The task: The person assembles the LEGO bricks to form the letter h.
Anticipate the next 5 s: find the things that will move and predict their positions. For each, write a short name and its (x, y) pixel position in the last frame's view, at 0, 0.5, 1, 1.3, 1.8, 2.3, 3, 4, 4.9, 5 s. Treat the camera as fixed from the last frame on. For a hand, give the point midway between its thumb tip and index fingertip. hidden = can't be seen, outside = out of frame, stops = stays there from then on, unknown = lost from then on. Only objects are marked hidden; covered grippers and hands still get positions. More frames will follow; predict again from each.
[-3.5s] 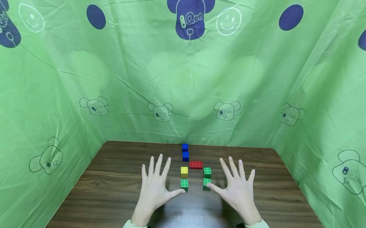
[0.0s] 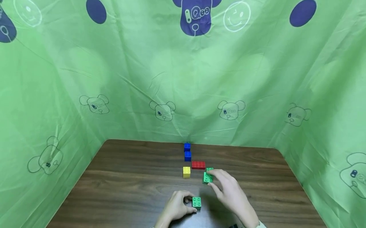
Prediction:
green square brick: (208, 178) (200, 189) (198, 195) (197, 196) stops
right hand: (207, 180) (199, 191) (197, 197) (196, 198) (196, 200) stops

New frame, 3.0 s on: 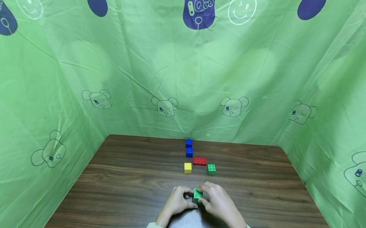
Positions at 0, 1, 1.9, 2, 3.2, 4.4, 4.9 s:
green square brick: (196, 201) (196, 201) (196, 201) (196, 201) (154, 179) (149, 187) (149, 187)
green square brick: (198, 194) (197, 194) (197, 195) (197, 195) (152, 172) (147, 179) (147, 179)
left hand: (197, 203) (197, 203) (197, 204) (197, 202) (151, 176) (143, 184) (143, 187)
right hand: (198, 198) (197, 200) (197, 199) (196, 199) (210, 185) (212, 166) (212, 160)

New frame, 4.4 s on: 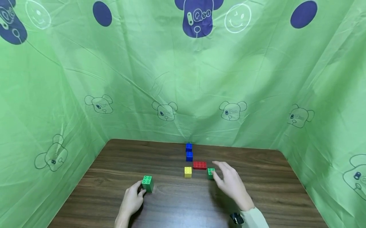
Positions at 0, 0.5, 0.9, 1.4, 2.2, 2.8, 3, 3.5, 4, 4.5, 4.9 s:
yellow square brick: (188, 172) (188, 172) (188, 172) (188, 172) (188, 171) (190, 173) (192, 176) (198, 186) (203, 197) stops
left hand: (143, 188) (143, 190) (145, 197) (163, 196) (188, 171) (189, 176) (191, 178) (199, 189) (203, 201) stops

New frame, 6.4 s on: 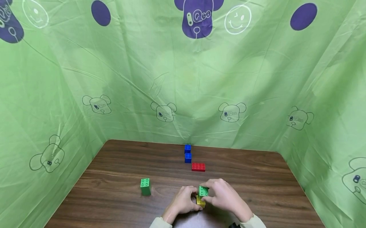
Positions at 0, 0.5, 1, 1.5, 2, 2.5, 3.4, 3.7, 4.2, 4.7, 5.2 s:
green square brick: (204, 191) (202, 196) (201, 195) (201, 195) (201, 196) (201, 197) (201, 197) (204, 193) (215, 186) stops
yellow square brick: (201, 201) hidden hidden hidden hidden hidden hidden (200, 201) (211, 193) (214, 195) (215, 196)
left hand: (201, 207) (201, 206) (201, 206) (200, 207) (201, 207) (201, 208) (200, 207) (197, 200) (161, 176) (147, 186) (147, 186)
right hand: (200, 194) (198, 200) (199, 200) (198, 201) (198, 201) (198, 202) (198, 200) (201, 195) (213, 186) (215, 188) (214, 189)

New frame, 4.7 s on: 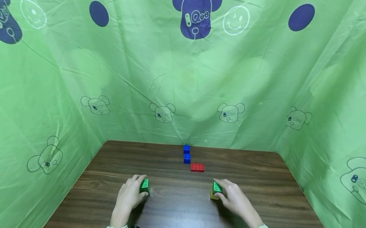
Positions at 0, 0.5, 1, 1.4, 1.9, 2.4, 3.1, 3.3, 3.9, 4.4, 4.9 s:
green square brick: (146, 191) (146, 191) (157, 189) (177, 193) (186, 195) stops
green square brick: (145, 184) (145, 184) (156, 182) (176, 186) (185, 189) stops
left hand: (145, 187) (146, 187) (157, 187) (178, 191) (187, 194) (185, 195) stops
right hand: (214, 189) (213, 189) (213, 190) (213, 191) (214, 191) (212, 189) (194, 151) (193, 155) (197, 165) (201, 170) (201, 166)

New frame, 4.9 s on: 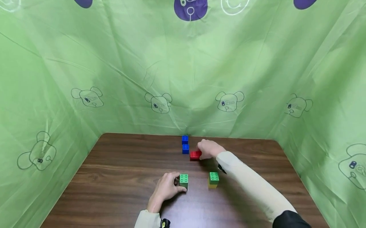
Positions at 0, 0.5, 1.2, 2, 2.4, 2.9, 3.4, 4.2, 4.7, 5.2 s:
green square brick: (184, 187) (184, 186) (189, 185) (202, 184) stops
green square brick: (184, 180) (183, 179) (188, 178) (202, 178) (202, 180) stops
red rectangular brick: (196, 155) (200, 147) (206, 149) (209, 163) (208, 171) (207, 173) stops
left hand: (183, 188) (183, 188) (188, 186) (201, 186) stops
right hand: (199, 158) (202, 150) (206, 152) (210, 165) (209, 173) (208, 176) (209, 177) stops

